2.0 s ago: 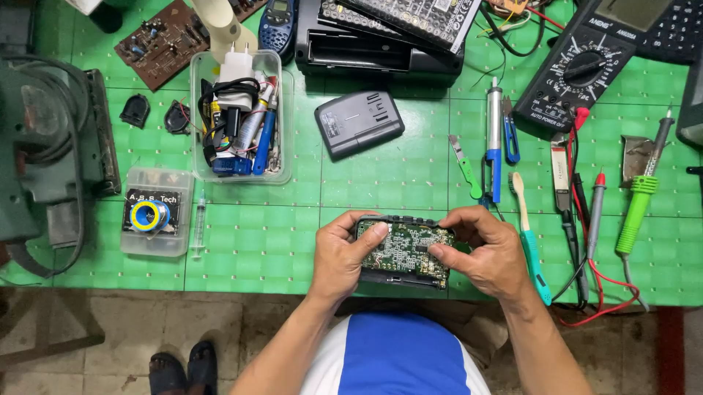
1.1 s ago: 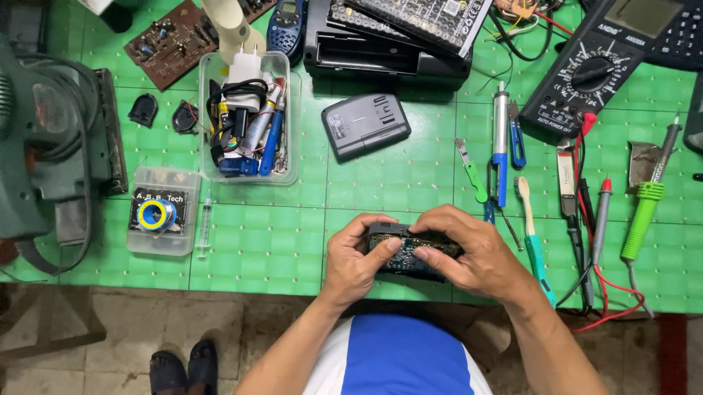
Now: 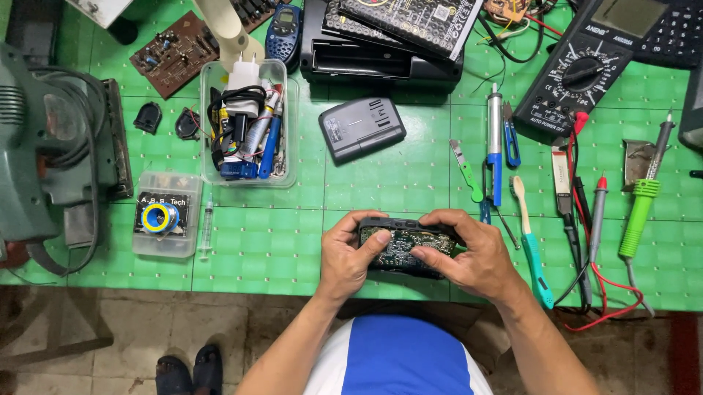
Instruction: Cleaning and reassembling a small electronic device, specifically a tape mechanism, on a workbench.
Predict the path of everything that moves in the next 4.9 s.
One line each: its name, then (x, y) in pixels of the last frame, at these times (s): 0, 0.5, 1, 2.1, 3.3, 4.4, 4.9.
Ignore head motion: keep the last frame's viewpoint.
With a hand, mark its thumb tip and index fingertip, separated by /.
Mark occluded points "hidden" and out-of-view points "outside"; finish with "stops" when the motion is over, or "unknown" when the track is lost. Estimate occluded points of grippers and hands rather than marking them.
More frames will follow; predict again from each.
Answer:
black cassette player with exposed circuit board: (406, 248) (406, 248) (409, 244) (408, 242) (395, 207) (402, 206) (401, 204)
left hand: (390, 234)/(384, 218) (390, 236)/(385, 219) (398, 253)/(386, 231) (393, 251)/(383, 227) (386, 215)/(374, 191) stops
right hand: (419, 249)/(426, 220) (416, 251)/(413, 224) (419, 256)/(433, 217) (419, 254)/(441, 238) (412, 218)/(423, 202) (415, 211)/(430, 202) (415, 207)/(411, 204)

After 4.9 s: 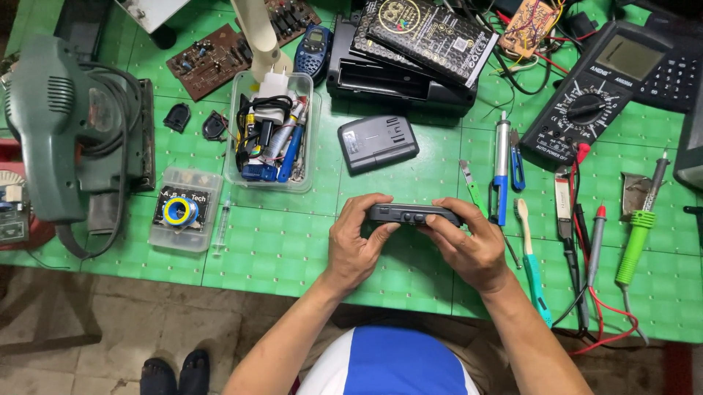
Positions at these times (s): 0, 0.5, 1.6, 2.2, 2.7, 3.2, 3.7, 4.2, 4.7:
left hand: (396, 222)/(387, 198) (395, 222)/(385, 198) (390, 220)/(382, 197) (392, 222)/(385, 199) (402, 233)/(395, 207) (400, 230)/(393, 206) (399, 231)/(392, 205) (405, 235)/(401, 208) (405, 235)/(401, 209)
right hand: (426, 220)/(423, 216) (423, 227)/(442, 222) (430, 218)/(399, 214) (425, 221)/(431, 220) (418, 224)/(397, 216) (420, 223)/(392, 216) (432, 236)/(433, 209) (431, 227)/(400, 219) (430, 228)/(400, 220)

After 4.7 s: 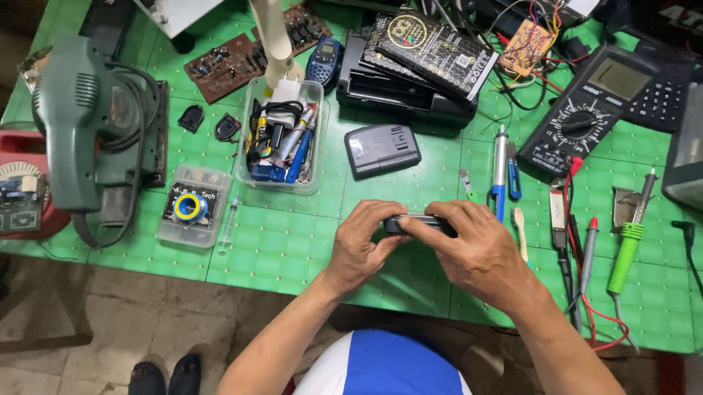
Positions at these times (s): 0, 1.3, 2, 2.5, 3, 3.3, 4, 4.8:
black cassette player with exposed circuit board: (420, 225) (420, 222) (427, 221) (426, 220) (425, 224) (424, 224) (428, 222) (410, 210)
left hand: (410, 235)/(406, 210) (391, 209)/(388, 207) (388, 221)/(382, 191) (387, 217)/(390, 180) (380, 214)/(385, 196) (381, 216)/(386, 196) (371, 203)/(389, 193) (391, 228)/(389, 202)
right hand: (434, 229)/(405, 220) (459, 224)/(467, 187) (463, 222)/(470, 187) (476, 220)/(472, 179) (467, 228)/(471, 183) (468, 230)/(467, 194) (468, 220)/(467, 196) (415, 240)/(444, 228)

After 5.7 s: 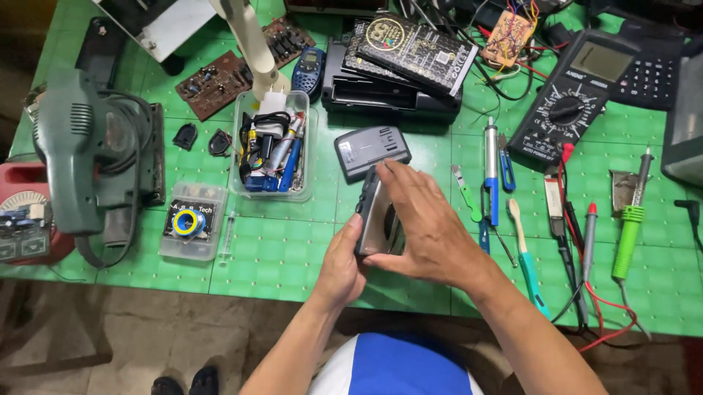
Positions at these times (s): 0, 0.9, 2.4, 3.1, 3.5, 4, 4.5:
black cassette player with exposed circuit board: (378, 214) (379, 213) (404, 242) (413, 249) (403, 242) (398, 230) (396, 232)
left hand: (357, 216)/(380, 209) (348, 211)/(369, 193) (385, 241)/(408, 208) (399, 289)/(398, 216) (384, 235)/(395, 216) (378, 205)/(394, 208) (382, 202)/(383, 214)
right hand: (366, 257)/(378, 165) (390, 276)/(424, 180) (431, 259)/(421, 242) (450, 263)/(446, 224) (437, 247)/(435, 244) (417, 268)/(403, 238) (453, 253)/(418, 225)

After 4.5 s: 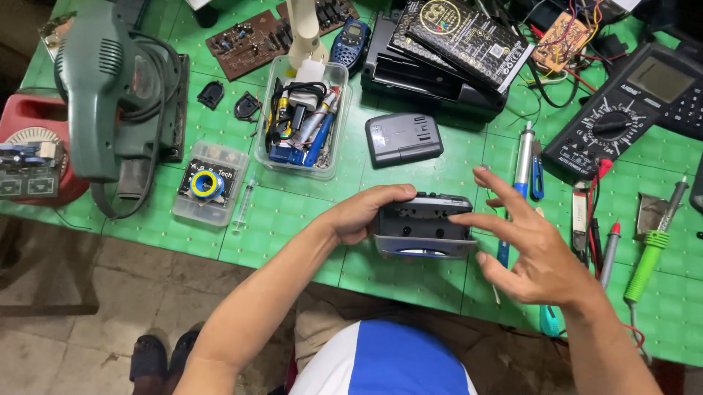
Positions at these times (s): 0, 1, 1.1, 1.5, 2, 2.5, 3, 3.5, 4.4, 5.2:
black cassette player with exposed circuit board: (424, 225) (432, 243) (433, 242) (426, 212) (408, 194) (403, 194) (408, 199) (419, 199) (413, 198) (410, 198)
left hand: (414, 192)/(412, 205) (422, 206)/(431, 221) (425, 210)/(428, 221) (405, 192)/(409, 202) (382, 199)/(393, 199) (383, 210)/(387, 205) (387, 215)/(391, 210) (392, 214)/(407, 206) (394, 219)/(396, 215) (394, 225)/(386, 203)
right hand: (484, 254)/(454, 221) (415, 229)/(432, 206) (423, 223)/(432, 200) (480, 160)/(473, 156) (421, 253)/(451, 204) (434, 275)/(445, 242) (420, 259)/(426, 213) (413, 262)/(421, 204) (412, 269)/(416, 219) (443, 279)/(434, 265)

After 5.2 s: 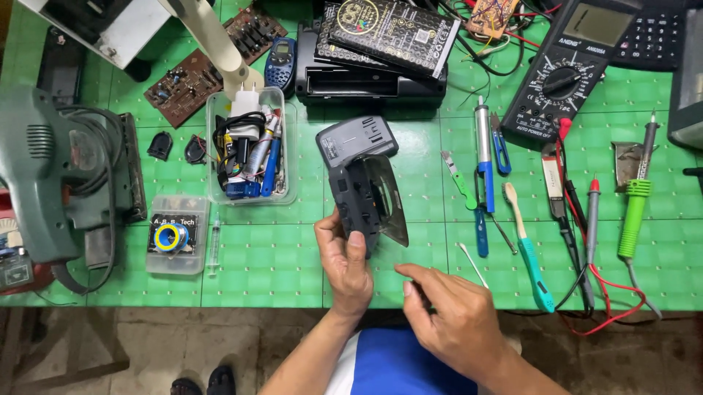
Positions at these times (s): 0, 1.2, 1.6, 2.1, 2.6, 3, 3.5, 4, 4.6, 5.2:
teal and cream toothbrush: (524, 245) (523, 244) (526, 272) (398, 263) (406, 268) (397, 250) (397, 246) (400, 266) (400, 251) (401, 263)
left hand: (354, 236)/(346, 214) (348, 222)/(346, 209) (345, 223)/(342, 207) (358, 239)/(347, 216) (354, 236)/(345, 215) (348, 231)/(345, 216) (350, 232)/(348, 213) (345, 228)/(344, 215) (353, 234)/(349, 215) (351, 233)/(342, 212)
right hand: (409, 283)/(397, 270) (525, 269)/(545, 259) (532, 303)/(549, 280) (407, 299)/(398, 258) (416, 305)/(404, 261) (412, 289)/(399, 248) (413, 277)/(400, 248) (419, 295)/(404, 266) (416, 281)/(403, 249) (416, 289)/(401, 269)

